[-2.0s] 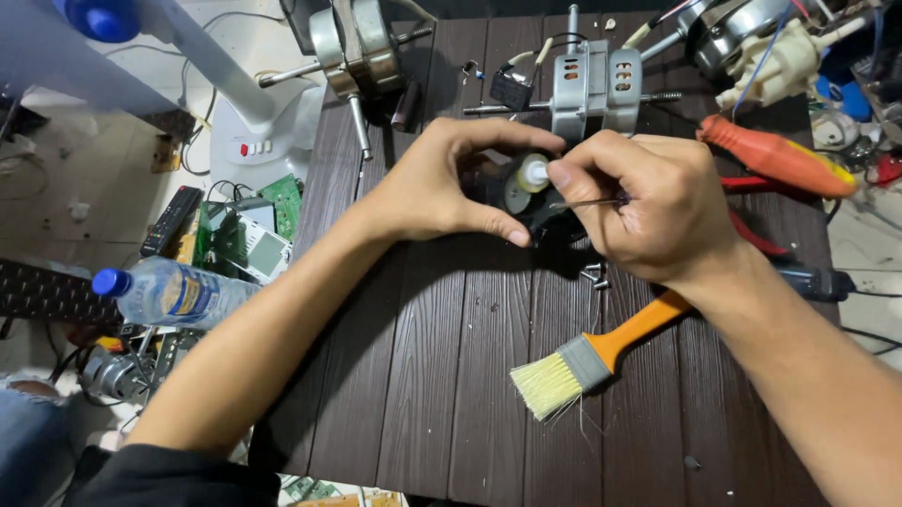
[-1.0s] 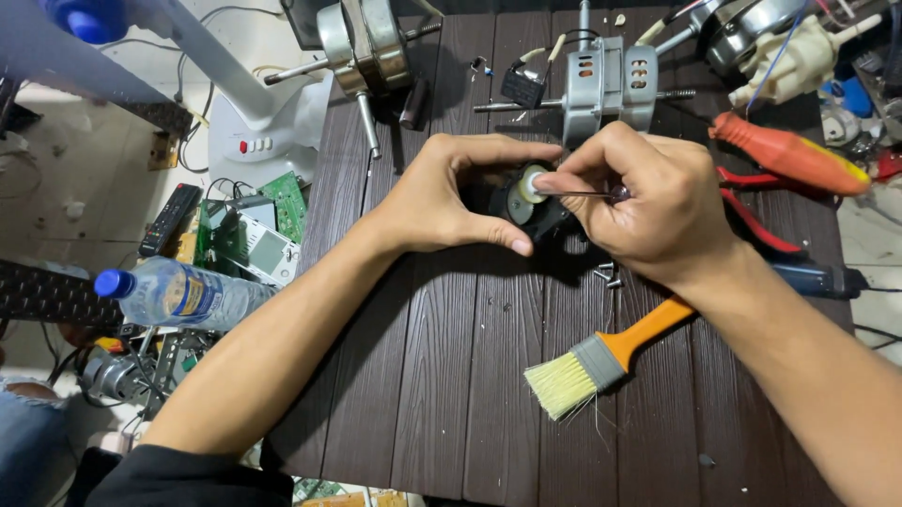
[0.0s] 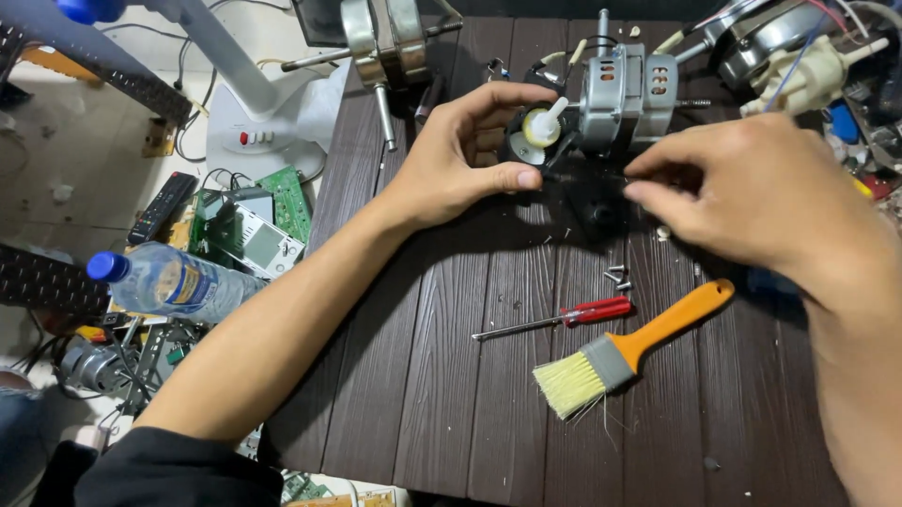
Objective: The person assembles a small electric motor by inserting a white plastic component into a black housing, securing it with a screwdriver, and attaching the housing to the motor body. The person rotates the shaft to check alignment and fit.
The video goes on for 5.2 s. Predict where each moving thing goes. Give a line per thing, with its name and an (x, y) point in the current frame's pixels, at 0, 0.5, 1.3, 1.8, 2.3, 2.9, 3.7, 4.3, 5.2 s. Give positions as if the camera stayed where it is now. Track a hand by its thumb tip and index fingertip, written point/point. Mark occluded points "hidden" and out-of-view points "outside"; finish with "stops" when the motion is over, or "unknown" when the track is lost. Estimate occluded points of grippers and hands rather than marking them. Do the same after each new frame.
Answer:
black plastic gearbox housing: (536, 144) (548, 157) (545, 166) (539, 169) (538, 197) (535, 202) (537, 193) (526, 184) (532, 183)
white plastic gear with shaft: (544, 124) (552, 132) (551, 142) (552, 149) (556, 180) (562, 179) (571, 177) (580, 174) (585, 171)
black plastic gearbox cover: (599, 214) (599, 214) (614, 208) (622, 180) (587, 189) (561, 202) (571, 185) stops
left hand: (543, 183)/(552, 98) (541, 205)/(556, 109) (539, 211)/(558, 120) (537, 209)/(560, 126) (535, 230)/(574, 153) (532, 234)/(572, 155) (534, 233)/(568, 147) (570, 222)/(566, 147) (574, 193)/(570, 141)
right hand: (639, 188)/(635, 172) (602, 236)/(606, 175) (608, 228)/(603, 187) (641, 198)/(618, 135) (609, 184)/(581, 147) (573, 186)/(556, 171) (580, 185)/(578, 167) (580, 179)/(592, 165) (589, 168)/(599, 159)

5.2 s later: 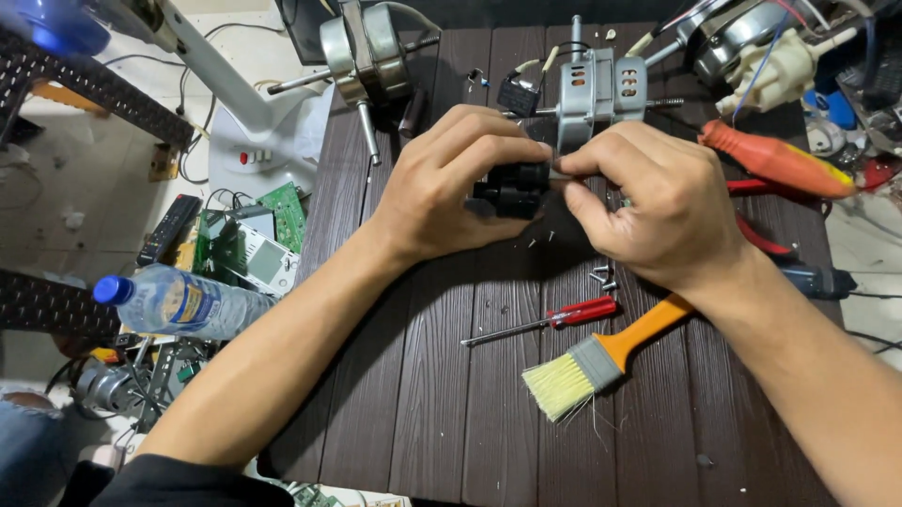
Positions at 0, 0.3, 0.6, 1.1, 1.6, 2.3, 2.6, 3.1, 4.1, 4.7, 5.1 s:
left hand: (547, 196)/(537, 147) (549, 220)/(542, 143) (553, 224)/(549, 141) (552, 214)/(547, 141) (550, 219)/(544, 142) (540, 217)/(550, 142) (536, 213)/(547, 132) (541, 218)/(546, 136) (542, 219)/(541, 139) (548, 237)/(548, 143) (542, 219)/(541, 135)
right hand: (563, 171)/(570, 162) (560, 171)/(572, 164) (558, 164)/(587, 172) (556, 166)/(581, 167) (558, 169)/(575, 162) (551, 171)/(582, 178) (550, 175)/(576, 170) (552, 168)/(576, 171) (549, 177)/(573, 167) (551, 180)/(565, 164) (555, 183)/(569, 149)

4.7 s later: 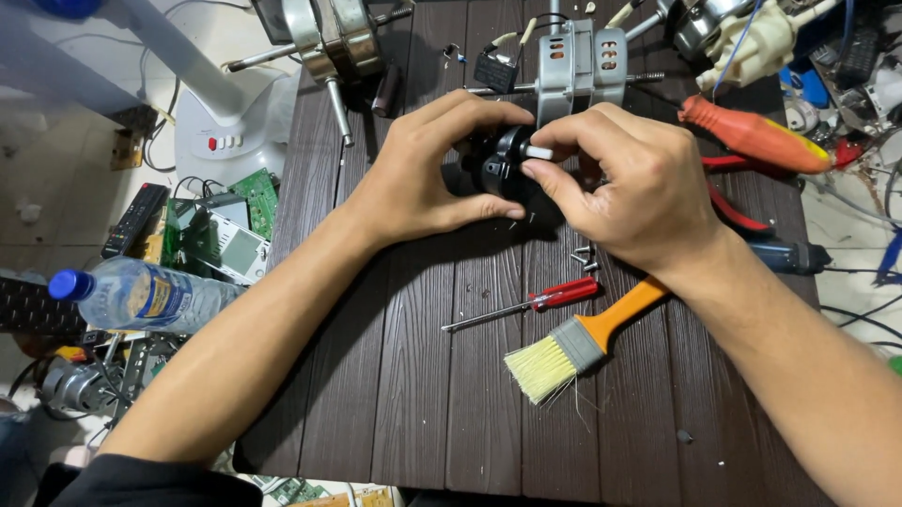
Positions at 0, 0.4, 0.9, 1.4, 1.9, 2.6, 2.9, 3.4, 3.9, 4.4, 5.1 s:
black plastic gearbox housing: (489, 159) (488, 151) (483, 146) (483, 153) (498, 173) (500, 168) (499, 169) (490, 162) (474, 149) (464, 155) (468, 158)
white plastic gear with shaft: (538, 152) (529, 141) (515, 141) (507, 140) (530, 171) (539, 162) (538, 163) (521, 159) (503, 140) (503, 147) (505, 150)
black plastic gearbox cover: (514, 158) (510, 148) (507, 147) (501, 147) (522, 175) (530, 168) (529, 168) (514, 163) (496, 145) (491, 152) (494, 156)
small red-handled screwdriver: (531, 303) (531, 303) (531, 303) (531, 303) (531, 303) (531, 303) (531, 303) (531, 303) (529, 305) (637, 141) (616, 163)
tiny silver screw: (531, 217) (531, 217) (532, 219) (542, 213) (542, 147) (541, 135) (542, 134) (532, 137) (507, 119) (501, 115) (503, 127)
left hand: (527, 218)/(525, 120) (521, 200)/(518, 111) (505, 194)/(508, 108) (504, 201)/(504, 107) (521, 216)/(525, 137) (521, 198)/(525, 130) (516, 198)/(526, 131) (510, 193)/(515, 125) (498, 182)/(493, 109) (491, 189)/(472, 127) (494, 191)/(475, 129)
right hand: (529, 159)/(543, 142) (533, 162)/(548, 126) (544, 223)/(531, 210) (555, 220)/(549, 215) (551, 149)/(559, 144) (549, 133)/(556, 140) (547, 132)/(554, 137) (547, 125)/(546, 135) (550, 317)/(544, 299) (648, 155)/(650, 126) (628, 171)/(619, 153)

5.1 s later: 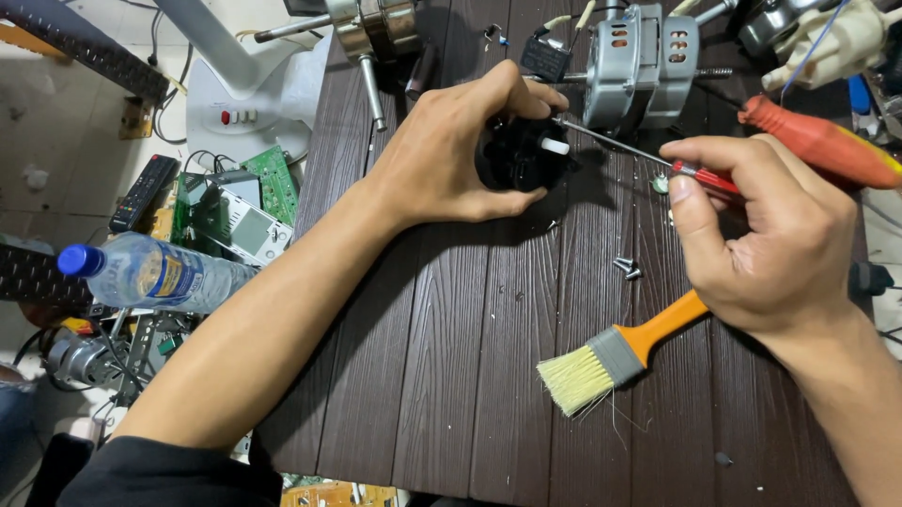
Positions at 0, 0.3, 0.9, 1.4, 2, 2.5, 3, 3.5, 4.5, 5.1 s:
white plastic gear with shaft: (555, 145) (556, 145) (556, 138) (550, 131) (559, 133) (554, 131) (557, 133) (562, 137) (570, 148) (575, 142)
black plastic gearbox cover: (543, 151) (543, 150) (543, 143) (537, 139) (545, 139) (541, 138) (544, 140) (550, 143) (557, 151) (561, 146)
small red-handled screwdriver: (674, 166) (674, 163) (676, 144) (680, 112) (672, 127) (673, 124) (668, 134) (679, 131) (647, 144) (643, 147)
left hand: (537, 189)/(526, 121) (540, 191)/(525, 121) (540, 186)/(528, 114) (541, 185)/(518, 110) (542, 185)/(529, 109) (540, 183)/(527, 110) (540, 187)/(526, 111) (540, 183)/(529, 116) (536, 192)/(548, 119) (547, 194)/(553, 120)
right hand: (686, 175)/(676, 154) (685, 173)/(675, 152) (682, 147)/(679, 122) (713, 105)/(742, 96) (710, 112)/(758, 129) (692, 142)/(749, 103) (697, 148)/(753, 114) (701, 136)/(738, 121) (664, 148)/(655, 127) (653, 148)/(637, 127)

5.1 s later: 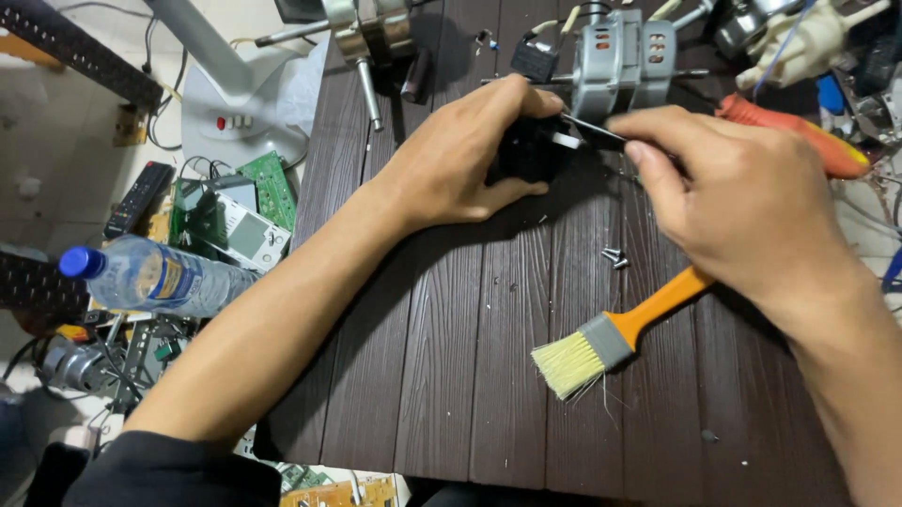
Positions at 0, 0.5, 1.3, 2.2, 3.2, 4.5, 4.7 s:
black plastic gearbox housing: (524, 149) (526, 129) (532, 153) (533, 154) (521, 130) (528, 136) (528, 140)
white plastic gear with shaft: (565, 139) (569, 112) (584, 129) (586, 134) (565, 112) (574, 117) (574, 121)
black plastic gearbox cover: (552, 144) (553, 122) (561, 142) (563, 145) (548, 121) (555, 127) (556, 131)
small red-handled screwdriver: (629, 142) (578, 217) (612, 185) (610, 179) (647, 168) (663, 181) (667, 186)
tiny silver screw: (543, 218) (546, 219) (572, 182) (563, 184) hidden (551, 169) (548, 172)
left hand: (540, 190)/(544, 118) (551, 166)/(561, 74) (549, 226)/(564, 99) (553, 227)/(566, 96) (553, 175)/(553, 78) (562, 183)/(561, 86) (560, 184)/(561, 86)
right hand: (639, 144)/(623, 125) (559, 227)/(551, 209) (590, 175)/(581, 173) (570, 181)/(581, 175) (667, 156)/(632, 145) (647, 148)/(615, 153) (619, 172)/(608, 149)

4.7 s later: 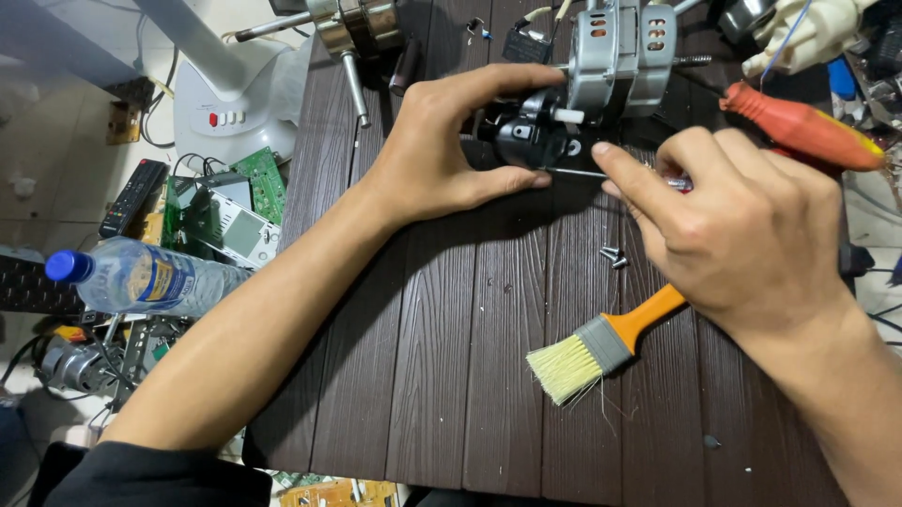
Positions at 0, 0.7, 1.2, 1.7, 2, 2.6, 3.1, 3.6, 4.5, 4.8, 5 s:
black plastic gearbox housing: (520, 137) (507, 103) (501, 101) (504, 108) (503, 105) (494, 99) (498, 99) (502, 107) (505, 115) (507, 127) (509, 124)
white plastic gear with shaft: (568, 115) (555, 73) (550, 70) (553, 83) (549, 82) (543, 77) (546, 79) (547, 88) (556, 97) (554, 115) (563, 115)
black plastic gearbox cover: (550, 127) (538, 89) (531, 86) (534, 96) (532, 95) (525, 90) (530, 90) (532, 98) (535, 110) (537, 124) (542, 123)
small red-handled screwdriver: (668, 183) (661, 145) (655, 147) (648, 147) (633, 146) (626, 158) (623, 158) (627, 160) (620, 183) (618, 205) (624, 192)
tiny silver screw: (543, 169) (545, 134) (539, 131) (535, 142) (534, 139) (530, 136) (533, 135) (529, 144) (528, 151) (527, 166) (530, 163)
left hand: (554, 183)/(554, 78) (553, 147)/(538, 46) (543, 144)/(529, 42) (539, 159)/(532, 47) (537, 156)/(533, 51) (534, 149)/(527, 44) (533, 155)/(530, 48) (532, 157)/(530, 51) (531, 177)/(541, 65) (533, 181)/(545, 72) (536, 184)/(552, 79)
right hand: (618, 168)/(605, 145) (700, 144)/(729, 108) (668, 167)/(679, 138) (678, 141)/(714, 147) (666, 151)/(701, 131) (643, 157)/(677, 180) (642, 154)/(676, 173) (637, 156)/(670, 164) (604, 185)/(637, 188) (603, 207)/(636, 228) (607, 193)/(614, 187)

